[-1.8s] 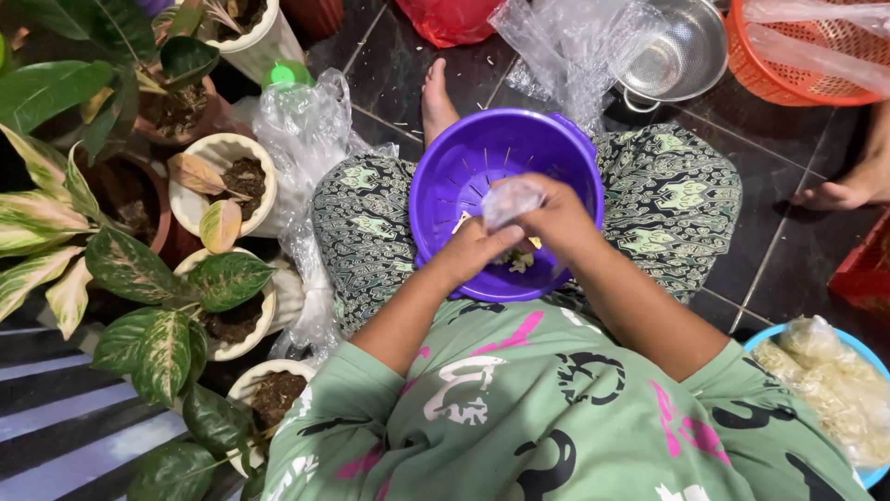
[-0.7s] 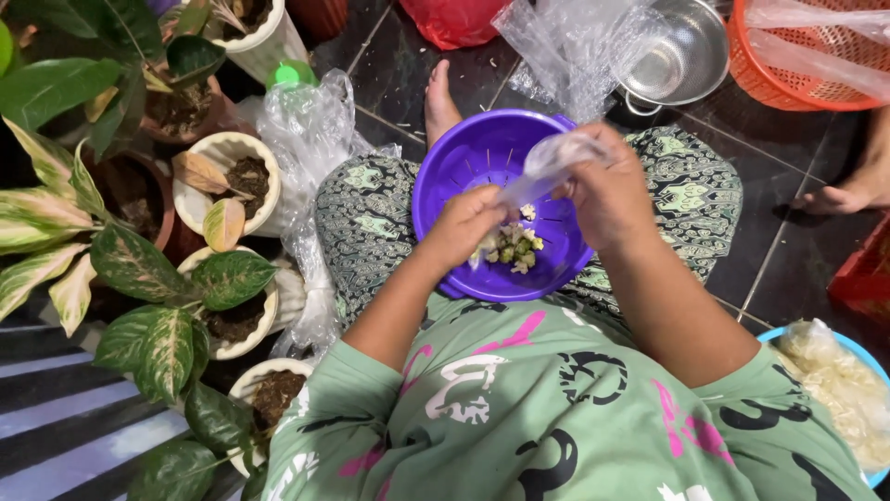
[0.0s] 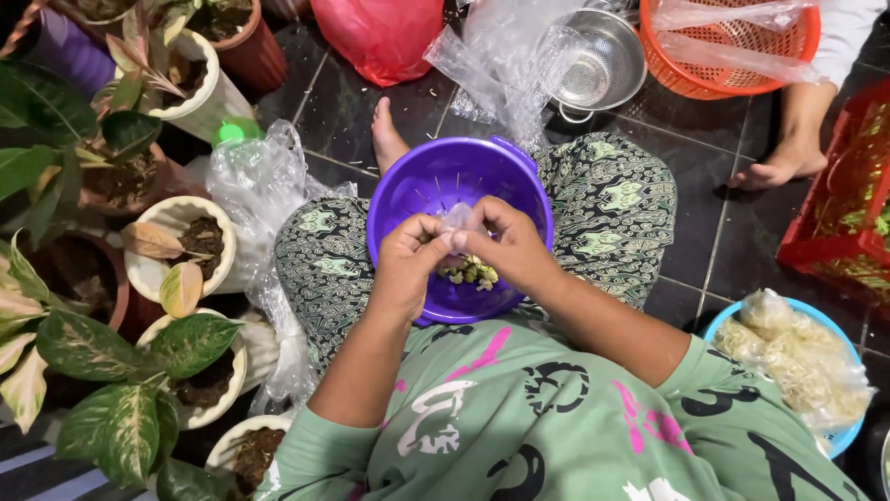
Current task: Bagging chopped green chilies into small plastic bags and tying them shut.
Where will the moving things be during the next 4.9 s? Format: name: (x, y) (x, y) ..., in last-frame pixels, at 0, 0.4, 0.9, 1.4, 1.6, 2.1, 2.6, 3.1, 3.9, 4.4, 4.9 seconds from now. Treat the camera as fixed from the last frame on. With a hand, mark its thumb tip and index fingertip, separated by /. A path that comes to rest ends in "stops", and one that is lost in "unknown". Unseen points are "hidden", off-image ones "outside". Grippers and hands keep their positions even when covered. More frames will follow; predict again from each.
small clear plastic bag: (458, 225) (426, 211) (427, 228) (453, 220) (447, 218) (435, 221) (438, 222) (441, 225) (444, 222) (441, 219) (448, 210)
handful of chopped green chilies: (473, 273) (473, 273) (466, 246) (470, 199) (441, 231) (439, 230) (431, 236) (419, 247) (435, 235) (430, 234) (435, 219)
left hand: (447, 231)/(444, 231) (393, 205)/(398, 211) (400, 210)/(404, 217) (427, 206)/(431, 209) (425, 205)/(429, 209) (415, 204)/(420, 206) (414, 202)/(419, 206) (426, 204)/(429, 209) (422, 203)/(425, 206) (419, 202)/(419, 204) (446, 216)/(432, 212)
right hand: (463, 233)/(474, 225) (467, 220)/(466, 201) (471, 259)/(462, 241) (469, 216)/(462, 188) (450, 233)/(439, 192) (455, 228)/(457, 212) (460, 200)/(473, 203) (447, 208)/(428, 190) (463, 210)/(459, 207) (430, 251)/(443, 205) (458, 209)/(458, 205)

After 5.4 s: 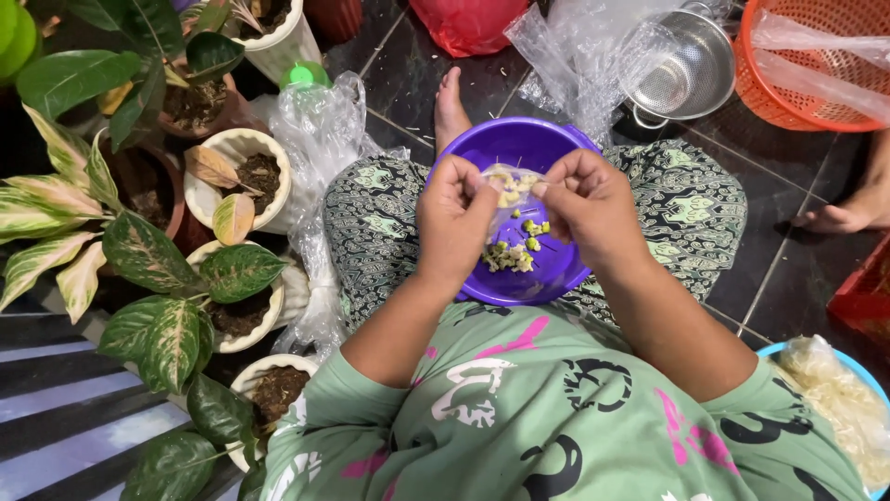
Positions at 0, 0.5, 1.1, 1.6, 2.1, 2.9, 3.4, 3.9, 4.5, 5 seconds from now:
small clear plastic bag: (512, 192) (522, 211) (516, 210) (515, 174) (492, 277) (529, 267) (551, 212) (570, 214) (568, 223) outside
handful of chopped green chilies: (513, 188) (506, 215) (491, 245) (529, 269) (448, 308) (534, 275) (554, 237) (576, 197) (583, 225) outside
left hand: (491, 182)/(480, 184) (487, 194)/(496, 170) (489, 173)/(488, 144) (545, 230)/(546, 212) (513, 289)/(512, 282) (530, 197)/(527, 202) (533, 212)/(542, 202) (565, 233)/(557, 244) (543, 225)/(563, 198) (394, 166)/(377, 141)
right hand: (537, 188)/(548, 183) (563, 182)/(574, 183) (559, 184)/(570, 189) (598, 163)/(601, 129) (534, 271)/(523, 246) (551, 266)/(538, 276) (531, 245)/(546, 223) (579, 223)/(579, 227) (564, 238)/(562, 197) outside

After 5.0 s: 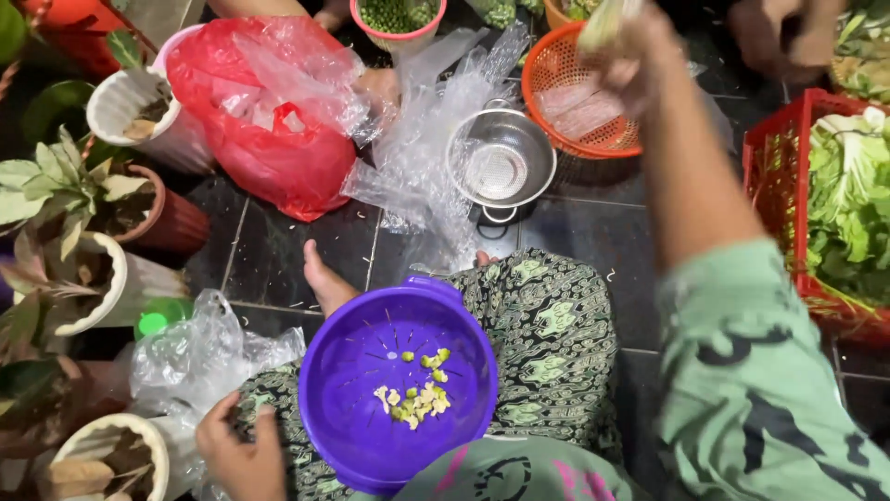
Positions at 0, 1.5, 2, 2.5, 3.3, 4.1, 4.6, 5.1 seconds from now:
small clear plastic bag: (591, 104) (626, 92) (656, 88) (722, 111) (564, 45) (406, 128) stops
small clear plastic bag: hidden hidden (579, 81) (579, 81) (579, 81) (672, 143) (580, 164) (570, 176)
steel strainer bowl: (501, 159) (501, 159) (501, 159) (501, 159) (501, 159) (501, 159) (496, 153) (584, 84)
right hand: (616, 32)/(605, 34) (592, 125)/(597, 112) (659, 112)/(678, 100) (713, 142)/(724, 128) (555, 93)/(563, 78) (591, 176)/(603, 169) (511, 205)/(517, 189) (582, 155)/(584, 145)

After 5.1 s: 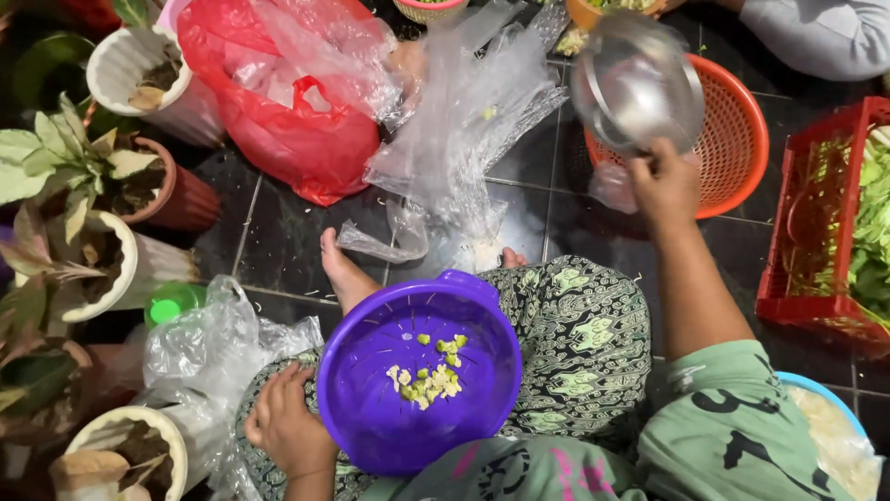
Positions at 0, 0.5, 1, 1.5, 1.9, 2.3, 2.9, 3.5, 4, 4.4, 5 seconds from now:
small clear plastic bag: (613, 185) (582, 223) (535, 212) (450, 420) (442, 459) (424, 455) (388, 444) (448, 461) (433, 473) (427, 461) (412, 472)
steel strainer bowl: (637, 84) (593, 155) (556, 157) stops
left hand: (332, 388)/(314, 373) (322, 394)/(315, 376) (323, 386)/(314, 380) (362, 455)/(363, 421) outside (433, 484)/(432, 493) (448, 477)/(458, 479) (418, 448)/(429, 452) (424, 456)/(438, 466) (452, 498)/(405, 464) (407, 497)/(410, 489)
right hand: (629, 163)/(632, 153) (584, 191)/(587, 187) (562, 181)/(549, 178) (529, 397)/(459, 385) (475, 498)/(455, 465) outside/(448, 465) (477, 437)/(470, 444) (499, 465)/(470, 463) (464, 451)/(472, 440) (466, 436)/(483, 450) (455, 454)/(466, 448)

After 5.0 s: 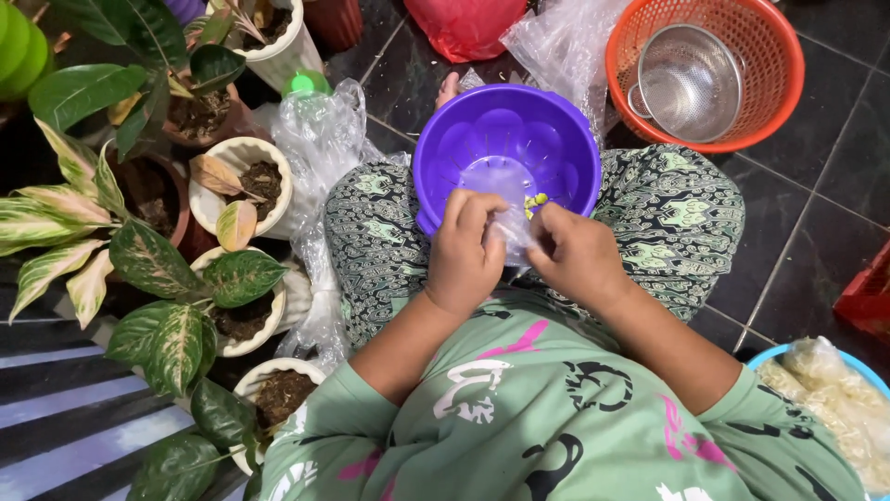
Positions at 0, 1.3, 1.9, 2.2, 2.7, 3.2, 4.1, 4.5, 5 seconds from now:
small clear plastic bag: (502, 212) (462, 193) (481, 201) (473, 198) (478, 203) (523, 227) (511, 229) (500, 244) (453, 220)
handful of chopped green chilies: (531, 206) (491, 256) (514, 244) (526, 238) (546, 227) (567, 169) (504, 225) (485, 223) (451, 219)
left hand: (490, 231)/(504, 210) (486, 204)/(442, 158) (497, 215)/(466, 168) (487, 213)/(459, 168) (491, 219)/(464, 175) (532, 251)/(516, 204) (528, 251)/(511, 203) (500, 234)/(496, 215) (445, 202)/(438, 197)
right hand: (526, 244)/(540, 238) (500, 240)/(506, 218) (491, 288)/(497, 270) (494, 290)/(498, 279) (547, 186)/(528, 207) (593, 108)/(561, 134) (531, 154)/(514, 161) (542, 173)/(535, 174) (503, 244)/(504, 237)

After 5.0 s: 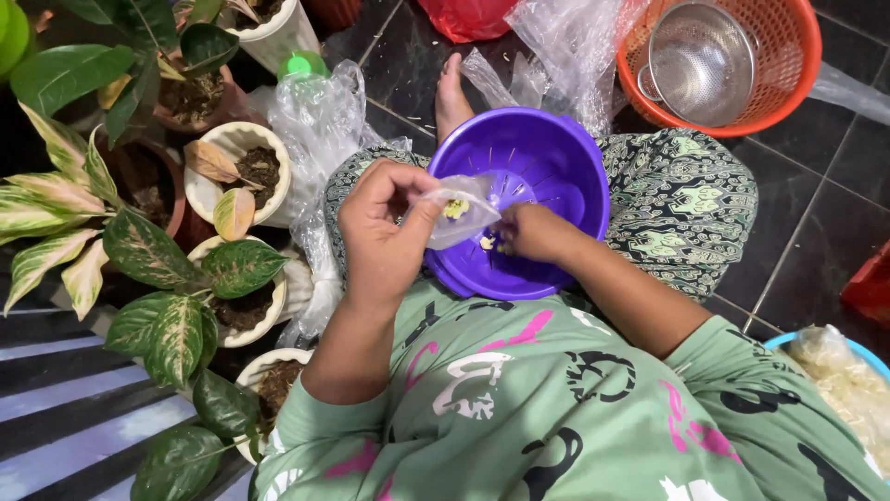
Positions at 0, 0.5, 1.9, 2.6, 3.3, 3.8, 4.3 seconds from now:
small clear plastic bag: (458, 210) (494, 215) (514, 222) (529, 198) (601, 197) (617, 217) (583, 204)
handful of chopped green chilies: (455, 209) (491, 215) (519, 218) (506, 236) (542, 274) (552, 290) hidden
left hand: (448, 192)/(441, 186) (485, 187)/(477, 182) (502, 190)/(502, 199) (527, 203)/(519, 165) (541, 265)/(556, 246) (549, 279)/(561, 272) (529, 217)/(524, 218)
right hand: (506, 232)/(507, 225) (509, 242)/(516, 239) (558, 162)/(532, 188) (519, 213)/(515, 191) (683, 131)/(680, 120) (659, 151)/(627, 177) (644, 172)/(637, 189)

